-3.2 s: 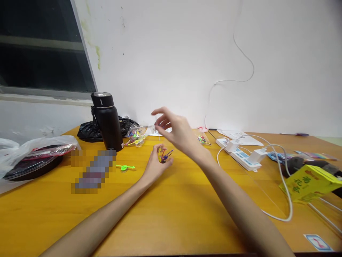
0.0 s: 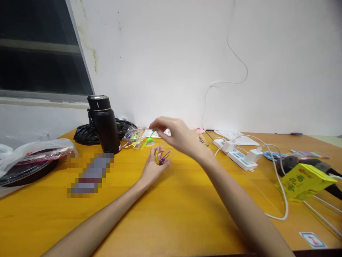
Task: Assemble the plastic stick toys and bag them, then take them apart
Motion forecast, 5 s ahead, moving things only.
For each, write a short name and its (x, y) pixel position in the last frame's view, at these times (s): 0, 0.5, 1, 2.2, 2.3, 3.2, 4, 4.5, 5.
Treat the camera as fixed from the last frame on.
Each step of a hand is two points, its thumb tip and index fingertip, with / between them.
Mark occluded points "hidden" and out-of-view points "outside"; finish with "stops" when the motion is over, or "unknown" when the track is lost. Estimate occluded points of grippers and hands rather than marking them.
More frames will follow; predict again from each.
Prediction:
clear plastic toy bag: (161, 156) (160, 155) (161, 154) (161, 156) (165, 158) (174, 164) (169, 164) (168, 166) (165, 172)
yellow plastic stick toy: hidden hidden hidden hidden (165, 167) (175, 168) (171, 170) (170, 172) (168, 177)
white plastic stick toy: hidden hidden hidden hidden hidden hidden (163, 163) (161, 166) (159, 171)
green plastic stick toy: (149, 140) (173, 135) (165, 145) (159, 156) (164, 157) (177, 162) (176, 165) (176, 169) (173, 174)
left hand: (169, 161)/(162, 149) (168, 158)/(161, 149) (171, 158)/(164, 147) (167, 153)/(161, 146) (163, 149)/(160, 144) (172, 162)/(172, 152) (171, 167)/(170, 153) (166, 151)/(165, 151) (165, 153)/(164, 147)
right hand: (161, 129)/(150, 132) (179, 125)/(172, 128) (170, 133)/(164, 137) (165, 143)/(163, 146) (170, 140)/(168, 142) (175, 141)/(172, 142) (174, 153)/(174, 155) (175, 151)/(176, 154) (179, 148)/(174, 146)

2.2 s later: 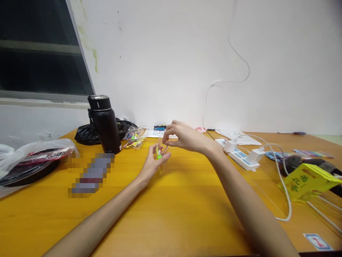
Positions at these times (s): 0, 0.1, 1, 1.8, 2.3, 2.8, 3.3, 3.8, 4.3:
clear plastic toy bag: (161, 156) (165, 158) (175, 164) (170, 164) (169, 166) (166, 172) (167, 174) (165, 166) (171, 153)
yellow plastic stick toy: hidden (165, 167) (176, 168) (172, 171) (171, 172) (168, 177) (169, 179) (168, 172) hidden
white plastic stick toy: hidden hidden hidden (164, 163) (162, 166) (159, 171) (160, 172) (159, 168) (166, 152)
green plastic stick toy: (159, 156) (165, 158) (178, 162) (177, 165) (177, 168) (174, 174) (174, 174) (173, 169) (178, 152)
left hand: (168, 153)/(162, 146) (164, 149)/(160, 144) (173, 162)/(173, 152) (172, 167)/(170, 153) (166, 151)/(166, 151) (166, 153)/(164, 147) (166, 151)/(165, 148) (161, 146)/(159, 144) (163, 149)/(165, 146)
right hand: (166, 143)/(164, 146) (170, 140)/(168, 142) (176, 141)/(173, 142) (175, 153)/(175, 155) (176, 151)/(176, 154) (179, 148)/(174, 146) (175, 153)/(174, 150) (170, 161)/(168, 152) (172, 154)/(173, 149)

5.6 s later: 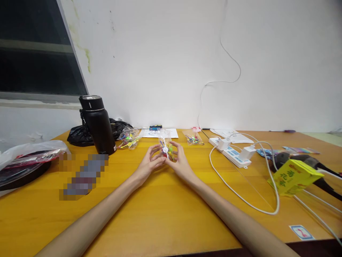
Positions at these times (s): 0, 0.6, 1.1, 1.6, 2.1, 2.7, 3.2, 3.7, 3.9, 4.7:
clear plastic toy bag: (167, 148) (202, 136) (196, 136) (198, 139) stops
clear plastic toy bag: (129, 136) (129, 136) (129, 136) (129, 136) (130, 136) (134, 137) (147, 132) (165, 147) (164, 151) (163, 155)
left hand: (165, 157)/(161, 146) (163, 155)/(162, 149) (160, 153)/(161, 148) (137, 149)/(138, 143) (130, 148)/(133, 144) (133, 146)/(134, 138) (139, 141)/(139, 130) (148, 150)/(154, 141) (146, 152)/(154, 150) (132, 150)/(136, 144)
right hand: (165, 158)/(170, 143) (200, 141)/(208, 131) (198, 147)/(203, 139) (190, 145)/(192, 135) (188, 147)/(186, 138) (188, 148)/(186, 139) (185, 148)/(181, 140) (184, 141)/(177, 142) (178, 148)/(176, 144) (176, 153)/(176, 147)

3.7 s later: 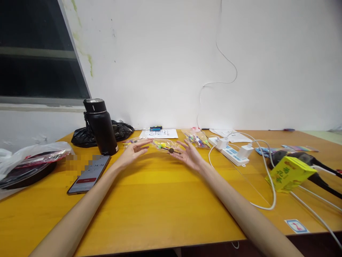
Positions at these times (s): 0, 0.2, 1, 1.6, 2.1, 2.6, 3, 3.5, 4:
clear plastic toy bag: (165, 146) (163, 150) (163, 154) (159, 149) (156, 151) (159, 152) (154, 148) (156, 145) (160, 143)
black plastic stick toy: (171, 151) (175, 152) (173, 151) (171, 150) (169, 158) hidden hidden hidden hidden
green plastic stick toy: hidden (160, 151) hidden hidden (156, 154) (167, 171) (170, 174) stops
yellow plastic stick toy: hidden (164, 148) (164, 155) (158, 151) (152, 149) (162, 162) (164, 164) (159, 166) (159, 166)
left hand: (148, 149)/(154, 141) (146, 152)/(154, 149) (134, 150)/(137, 145) (155, 151)/(156, 138) (150, 145)/(153, 138) (149, 144)/(153, 137) (141, 139)/(144, 131) (142, 140)/(143, 130) (144, 141)/(145, 132)
right hand: (183, 140)/(177, 141) (177, 148)/(176, 143) (176, 152)/(175, 146) (173, 152)/(173, 143) (172, 157)/(169, 153) (175, 154)/(171, 157) (174, 154)/(169, 155) (171, 148)/(173, 146) (172, 148)/(170, 148)

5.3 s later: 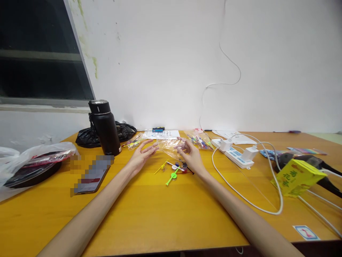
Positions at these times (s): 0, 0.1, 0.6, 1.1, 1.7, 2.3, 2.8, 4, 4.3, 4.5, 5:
clear plastic toy bag: (168, 147) (169, 147) (168, 148) (168, 149) (161, 155) (145, 148) (148, 152) (132, 157) stops
black plastic stick toy: (185, 166) (185, 166) (185, 166) (185, 166) (185, 166) (185, 166) (183, 165) (179, 168) (182, 162) (180, 159) (170, 158)
left hand: (155, 149)/(153, 141) (155, 148)/(154, 140) (156, 153)/(157, 141) (155, 157)/(156, 137) (156, 155)/(157, 142) (136, 149)/(136, 141) (137, 147)/(136, 139) (148, 158)/(153, 152) (147, 155)/(149, 154) (152, 154)/(156, 150) (167, 165)/(176, 152)
right hand: (178, 148)/(177, 138) (178, 148)/(177, 138) (179, 148)/(177, 139) (180, 148)/(178, 139) (175, 154)/(171, 146) (182, 151)/(176, 148) (180, 155)/(176, 155) (176, 157)/(172, 155) (180, 154)/(176, 150) (180, 152)/(177, 147) (176, 151)/(174, 148)

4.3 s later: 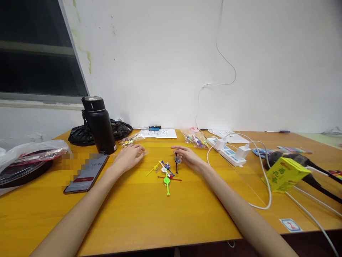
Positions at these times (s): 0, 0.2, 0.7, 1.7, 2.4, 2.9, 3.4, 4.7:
black plastic stick toy: (177, 160) (175, 157) (165, 156) (170, 153) (162, 153) (162, 154) (163, 156) (163, 158)
left hand: (143, 153)/(145, 152) (147, 152)/(152, 149) (163, 163)/(171, 151) (152, 153)/(160, 149) (161, 153)/(162, 150) (161, 153)/(161, 149) (163, 156)/(164, 152) (164, 160)/(164, 160)
right hand: (175, 152)/(172, 148) (176, 150)/(173, 146) (171, 149)/(170, 146) (176, 147)/(175, 145) (167, 151)/(163, 149) (166, 154)/(160, 146) (166, 156)/(161, 152) (165, 156)/(163, 160)

